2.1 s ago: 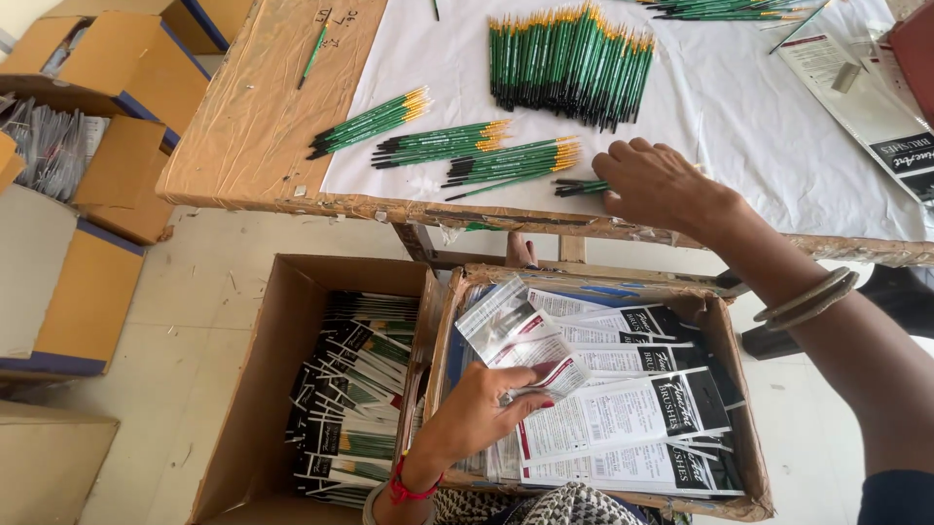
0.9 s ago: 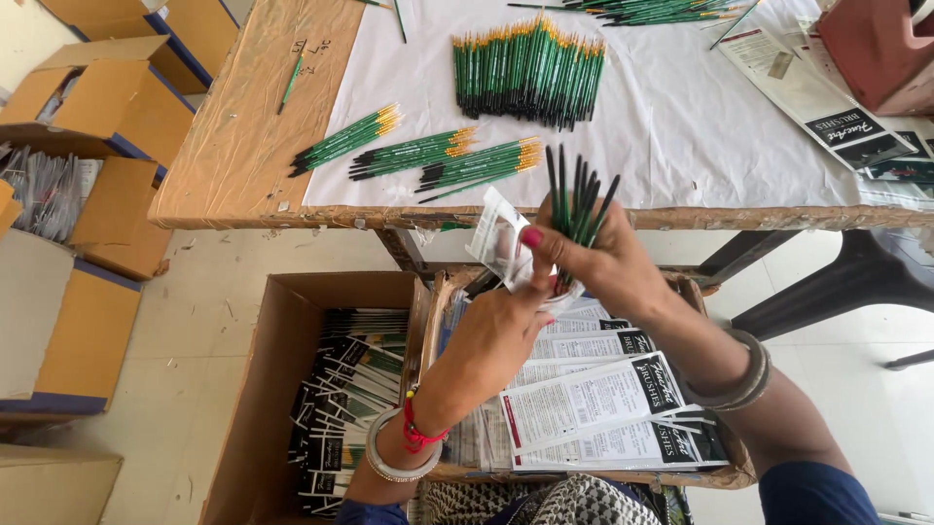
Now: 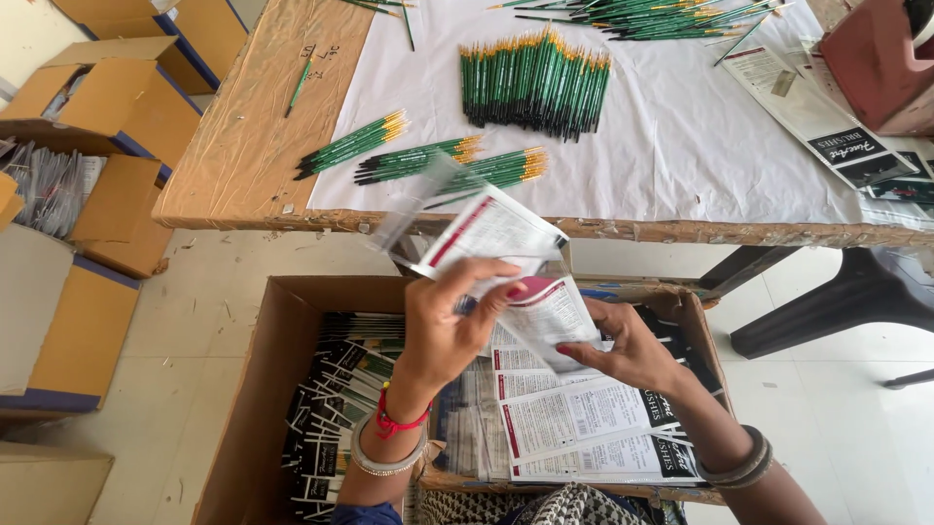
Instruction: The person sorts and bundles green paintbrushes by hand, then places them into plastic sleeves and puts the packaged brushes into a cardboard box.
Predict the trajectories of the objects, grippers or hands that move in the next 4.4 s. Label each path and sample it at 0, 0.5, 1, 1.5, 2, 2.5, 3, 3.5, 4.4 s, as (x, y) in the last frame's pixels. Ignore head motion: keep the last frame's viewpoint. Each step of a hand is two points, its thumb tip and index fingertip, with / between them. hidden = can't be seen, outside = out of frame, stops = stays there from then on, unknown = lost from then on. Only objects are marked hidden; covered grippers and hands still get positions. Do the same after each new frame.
bundle of green paintbrushes: (489, 172) (489, 172) (489, 172) (500, 173) (648, 81) (703, 218) (580, 247) hidden hidden
printed plastic brush sleeve: (552, 318) (593, 383) (593, 383) (593, 383) (593, 383) (593, 383) (593, 383) (593, 383) hidden
printed plastic brush sleeve: (485, 236) (513, 293) (518, 302) (497, 338) (491, 346) (483, 292) (475, 279) (557, 302) (574, 369)
left hand: (518, 289)/(512, 274) (569, 351)/(574, 296) (544, 370)/(545, 352) (544, 382)/(543, 365) (542, 379)/(538, 366) (531, 313)/(543, 293) (550, 305)/(538, 292) (562, 324)/(538, 322) (532, 313)/(534, 294)
right hand: (562, 355)/(552, 323) (599, 281)/(578, 284) (536, 262)/(530, 249) (509, 193)/(515, 156) (625, 117)/(645, 121) (708, 229)/(660, 260) (568, 200)/(568, 235) (565, 342)/(565, 254) (616, 332)/(618, 310)

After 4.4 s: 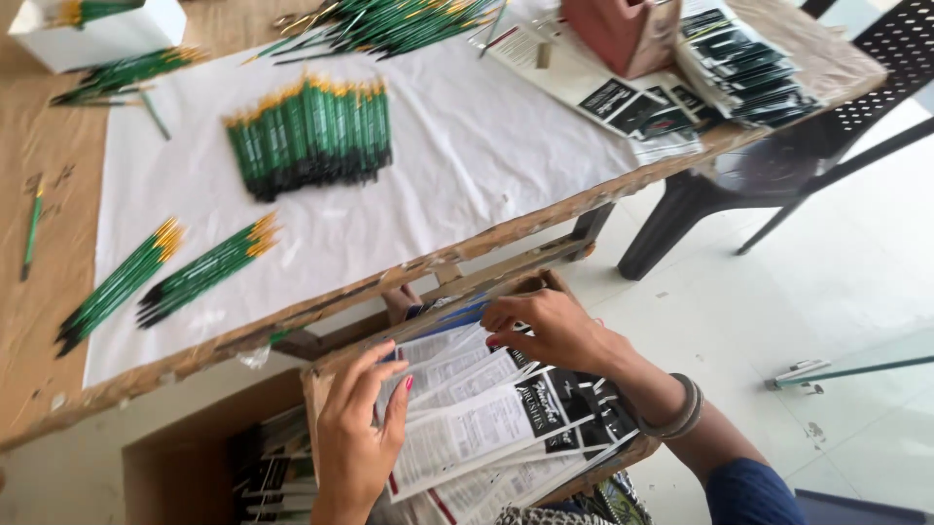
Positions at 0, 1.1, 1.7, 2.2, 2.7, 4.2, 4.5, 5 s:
bundle of green paintbrushes: (209, 270) (209, 270) (209, 270) (209, 270) (209, 270) (209, 270) (209, 270) (236, 266)
stack of printed plastic sleeves: (725, 61) (663, 10) (665, 8) outside (630, 328) (362, 490) (346, 471) (372, 437)
printed plastic brush sleeve: hidden hidden hidden hidden hidden (399, 482) (410, 456) (418, 436)
left hand: (401, 381)/(392, 362) (677, 81)/(673, 63) (691, 76)/(678, 91) (667, 30)/outside (571, 332)/(586, 294) (398, 439)/(372, 414) (387, 444)/(379, 432) (400, 434)/(399, 419)
right hand: (497, 349)/(492, 325) (699, 111)/(699, 86) (677, 106)/(681, 83) (689, 129)/(686, 104) (702, 318)/(577, 322) (367, 372)/(394, 382) (322, 376)/(347, 374) (254, 271)/(255, 251)

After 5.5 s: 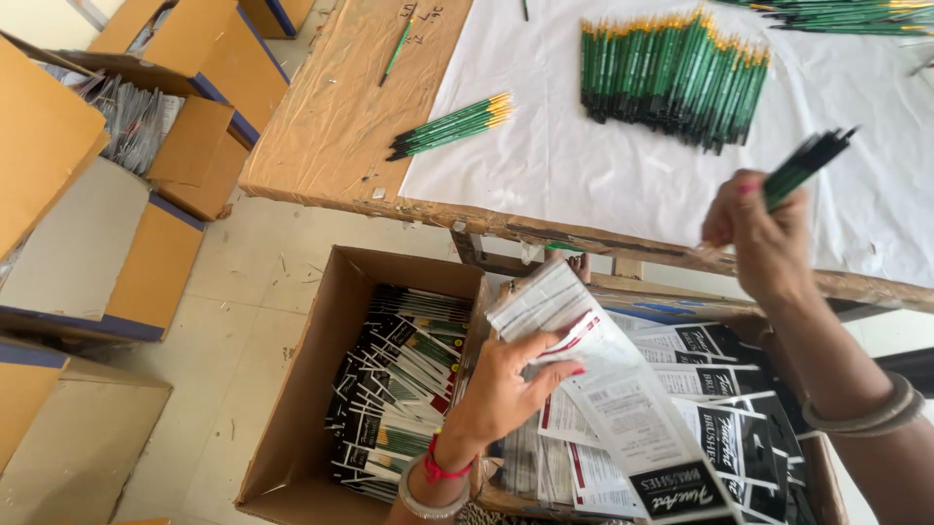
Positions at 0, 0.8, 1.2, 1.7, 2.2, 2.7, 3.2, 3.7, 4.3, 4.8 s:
bundle of green paintbrushes: (773, 187) (719, 352) hidden hidden hidden hidden hidden hidden hidden hidden
bundle of green paintbrushes: (451, 125) (451, 125) (451, 125) (451, 125) (451, 125) (451, 125) (451, 125) (436, 142) (771, 151) (884, 395)
stack of printed plastic sleeves: (601, 382) (621, 347) (658, 320) (598, 306) (588, 313) (624, 356) (582, 371) (587, 379) (588, 382) (638, 304)
printed plastic brush sleeve: (625, 408) (629, 373) (667, 346) (645, 330) (649, 480) stops
printed plastic brush sleeve: hidden hidden hidden hidden hidden (622, 370) (605, 391) (604, 410) (593, 410) (631, 324)
left hand: (582, 369)/(574, 347) (642, 351)/(634, 331) (667, 358)/(644, 344) (608, 359)/(616, 301) (602, 358)/(634, 316) (643, 372)/(646, 328) (595, 401)/(592, 378) (593, 434)/(600, 415) (592, 448)/(594, 428) (636, 381)/(649, 347)
right hand: (756, 181)/(744, 222) (740, 265)/(695, 297) (663, 378)/(675, 325) (675, 365)/(667, 356) (674, 392)/(657, 333) (671, 327)/(659, 335) (587, 296)/(598, 312) (445, 158)/(441, 129) (692, 191)/(692, 191) (814, 346)/(756, 360)

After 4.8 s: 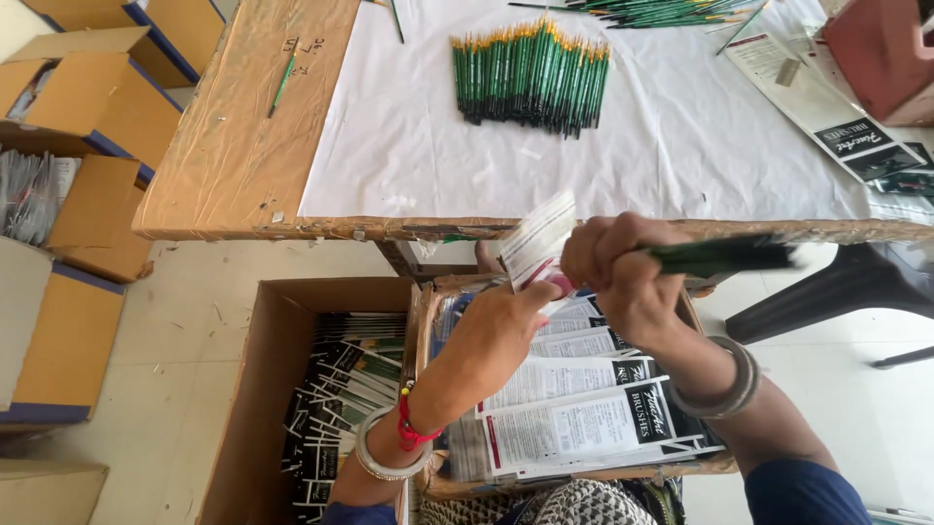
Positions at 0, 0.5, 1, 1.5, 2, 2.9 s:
bundle of green paintbrushes: (679, 258) (640, 328) hidden hidden hidden hidden
stack of printed plastic sleeves: (537, 251) (515, 224) (543, 216) (452, 230) (532, 280) (606, 316)
printed plastic brush sleeve: (546, 277) (549, 265) (571, 273) (566, 275) (572, 397) (572, 397)
left hand: (547, 320)/(552, 287) (554, 292)/(545, 280) (545, 293)/(532, 290) (474, 289)/(488, 265) (524, 337)/(556, 297) (507, 397)/(505, 372)
right hand: (635, 236)/(613, 266) (558, 223)/(551, 207) (550, 320)/(555, 263) (617, 312)/(602, 292) (573, 356)/(563, 277) (650, 305)/(632, 286)

